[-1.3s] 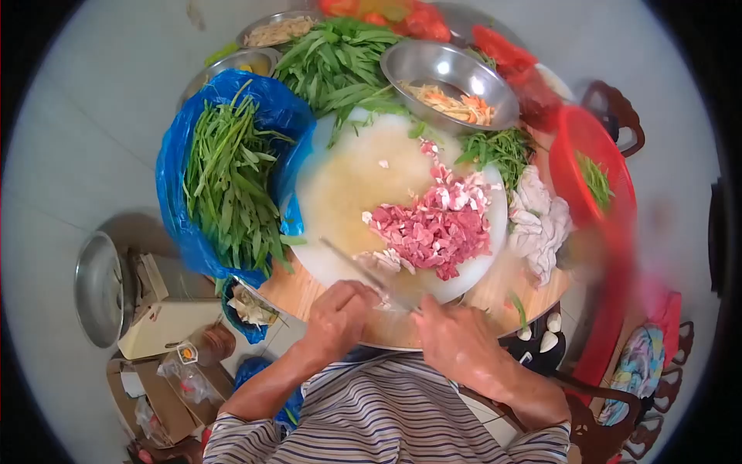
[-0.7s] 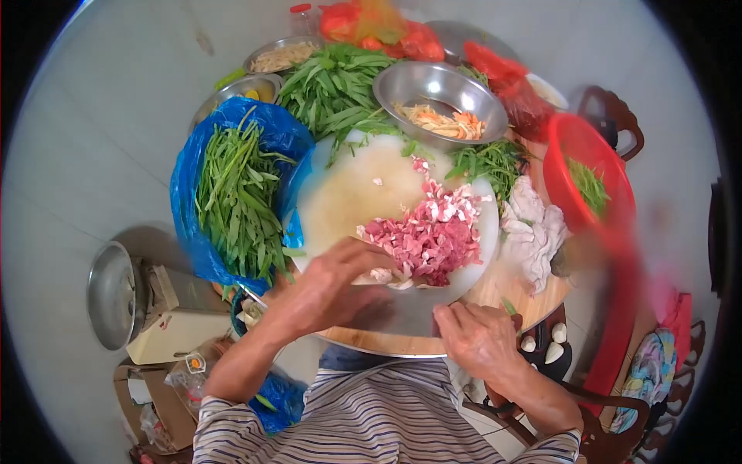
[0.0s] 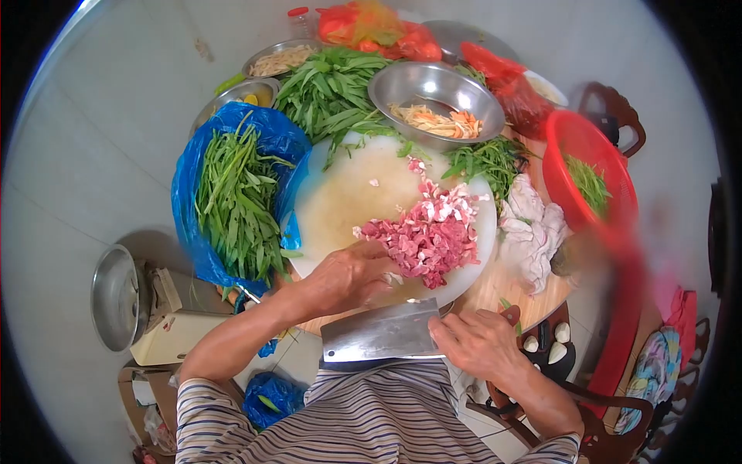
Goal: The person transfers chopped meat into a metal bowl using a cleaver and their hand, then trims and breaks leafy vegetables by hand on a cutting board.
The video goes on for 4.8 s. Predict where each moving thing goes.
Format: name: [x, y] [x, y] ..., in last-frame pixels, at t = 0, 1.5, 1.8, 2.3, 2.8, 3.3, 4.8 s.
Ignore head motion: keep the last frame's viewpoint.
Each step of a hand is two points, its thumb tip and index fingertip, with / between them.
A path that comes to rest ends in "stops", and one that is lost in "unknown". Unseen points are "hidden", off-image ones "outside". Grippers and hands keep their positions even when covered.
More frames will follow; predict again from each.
steel cleaver with red handle: [385, 332] [456, 333] [433, 334] [416, 310] [508, 238] [497, 303] [457, 264]
left hand: [384, 282]/[392, 271] [369, 303]/[382, 272] [373, 313]/[386, 279] [378, 288]/[382, 255] [448, 186]/[453, 168] [372, 219]/[377, 189] [415, 94]/[429, 89]
right hand: [448, 334]/[443, 323] [475, 372]/[476, 375] [451, 375]/[451, 380] [430, 354]/[430, 363] [515, 288]/[517, 297] [503, 346]/[498, 352] [477, 311]/[478, 310]

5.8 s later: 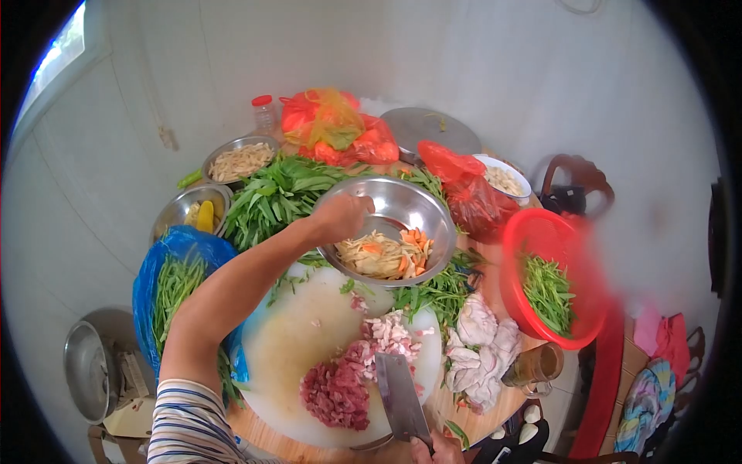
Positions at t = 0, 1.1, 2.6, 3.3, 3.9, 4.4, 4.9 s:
steel cleaver with red handle: [401, 398] [377, 430] [374, 243] [387, 220] [401, 215] [400, 230] [421, 215]
chopped red lean meat: [336, 392] [345, 402] [380, 199] [366, 215] [362, 216] [362, 218] [355, 214]
left hand: [357, 222]/[365, 211] [356, 419]/[357, 382] [397, 179]/[385, 168] [375, 214]/[385, 199] [346, 224]/[367, 209] [354, 223]/[363, 214] [347, 206]/[356, 193]
right hand: [413, 441]/[417, 435] outside [370, 250]/[377, 257] [397, 216]/[393, 223] [419, 224]/[417, 230] [415, 239]/[414, 245] [447, 250]/[443, 258]

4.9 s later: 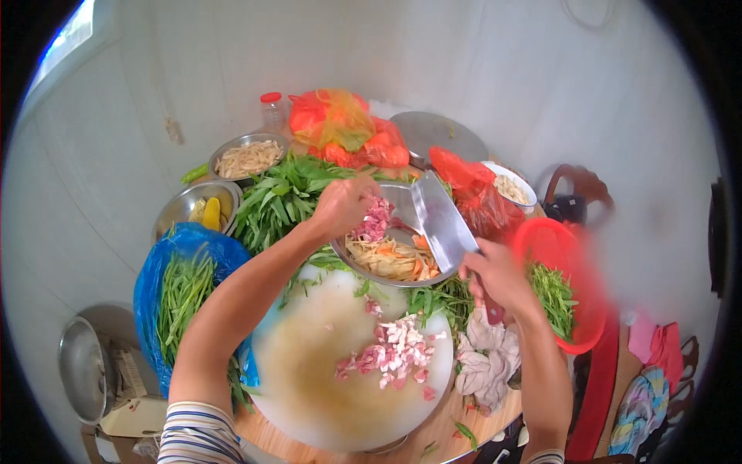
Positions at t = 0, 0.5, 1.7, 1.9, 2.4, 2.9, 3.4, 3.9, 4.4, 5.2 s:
steel cleaver with red handle: [444, 223] [467, 366] [453, 377] [467, 394] [431, 387] [385, 398] [430, 292] [424, 213] [447, 206] [430, 353]
chopped white fatty meat: [398, 350] [405, 350] [392, 363] [390, 364] [400, 367] [387, 355] [430, 221] [404, 214] [405, 226] [405, 226]
left hand: [365, 210]/[375, 197] [391, 339]/[398, 321] [344, 353]/[356, 348] [327, 347]/[329, 324] [388, 353]/[379, 319] [402, 369]/[390, 342] [451, 223]/[429, 203] [404, 201]/[407, 191] [418, 219]/[432, 210] [347, 285]/[350, 258]
right hand: [469, 258]/[463, 265] [485, 414]/[491, 403] [482, 419]/[486, 411] [474, 435]/[471, 434] [434, 424]/[430, 426] [383, 425]/[382, 424] [427, 308]/[422, 313] [424, 234]/[425, 245] [451, 235]/[448, 241] [458, 401]/[449, 398]

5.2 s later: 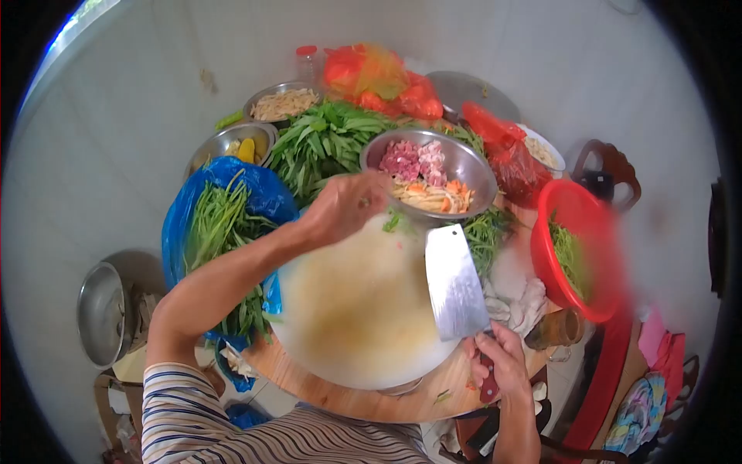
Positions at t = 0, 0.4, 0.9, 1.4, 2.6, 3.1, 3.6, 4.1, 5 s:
steel cleaver with red handle: [456, 284] [443, 320] [444, 328] [447, 320] [447, 317] [488, 308] [501, 280] stops
metal bowl with shredded vegetables: [428, 174] [428, 174] [428, 174] [428, 174] [428, 174] [428, 174] [428, 174] [430, 173] [321, 229]
chopped red lean meat: [400, 160] [400, 160] [400, 160] [400, 160] [400, 160] [400, 160] [400, 160] [397, 159] [265, 158]
chopped white fatty meat: [431, 161] [431, 161] [431, 161] [431, 161] [431, 161] [431, 161] [431, 161] [441, 163] [341, 161]
left hand: [379, 209]/[384, 183] [379, 286]/[390, 275] [390, 267]/[400, 259] [381, 280]/[388, 275] [404, 259]/[418, 246] [413, 261]/[430, 250] [378, 168]/[345, 148] [386, 185]/[382, 182] [213, 274]/[213, 236]
right hand: [479, 337]/[470, 336] [460, 369]/[452, 368] [462, 375]/[456, 376] [464, 367]/[457, 367] [467, 363]/[459, 363] [491, 359]/[483, 361] [506, 309]/[501, 309] [495, 329]/[515, 314] [477, 351]/[487, 336]

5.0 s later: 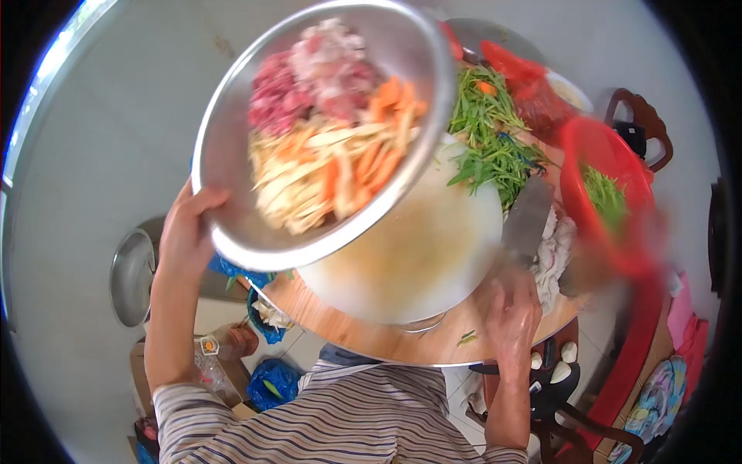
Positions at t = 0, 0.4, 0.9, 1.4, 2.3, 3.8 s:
metal bowl with shredded vegetables: [323, 136] [163, 274] [260, 367] [302, 372] [303, 382] [305, 357]
chopped red lean meat: [278, 95] [149, 269] [246, 369] [294, 376] [296, 391] hidden
chopped white fatty meat: [334, 67] [157, 238] [251, 351] [294, 362] [288, 378] hidden
left hand: [223, 192]/[226, 162] [169, 341]/[160, 322] [261, 402]/[254, 392] [299, 385]/[294, 378] [285, 385]/[279, 378] [393, 146]/[445, 160]
right hand: [502, 283]/[512, 266] [478, 295]/[483, 278] [471, 293]/[477, 277] [440, 318]/[448, 303] [454, 356]/[464, 342] [554, 320]/[570, 302]

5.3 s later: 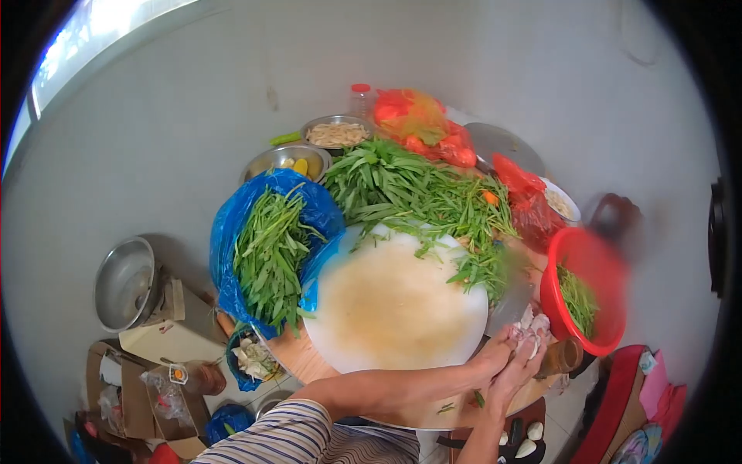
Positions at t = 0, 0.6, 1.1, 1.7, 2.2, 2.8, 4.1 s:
crumpled white cloth: [530, 333] [548, 333] stops
glass mug of tea: [561, 357] [561, 357] hidden hidden hidden outside hidden
left hand: [515, 335]/[522, 324] [489, 332]/[486, 307] unknown
right hand: [532, 338]/[536, 329] [521, 379]/[533, 368] [567, 376]/[563, 378] [562, 377]/[568, 374] [559, 399]/[574, 391] [537, 448]/outside unknown

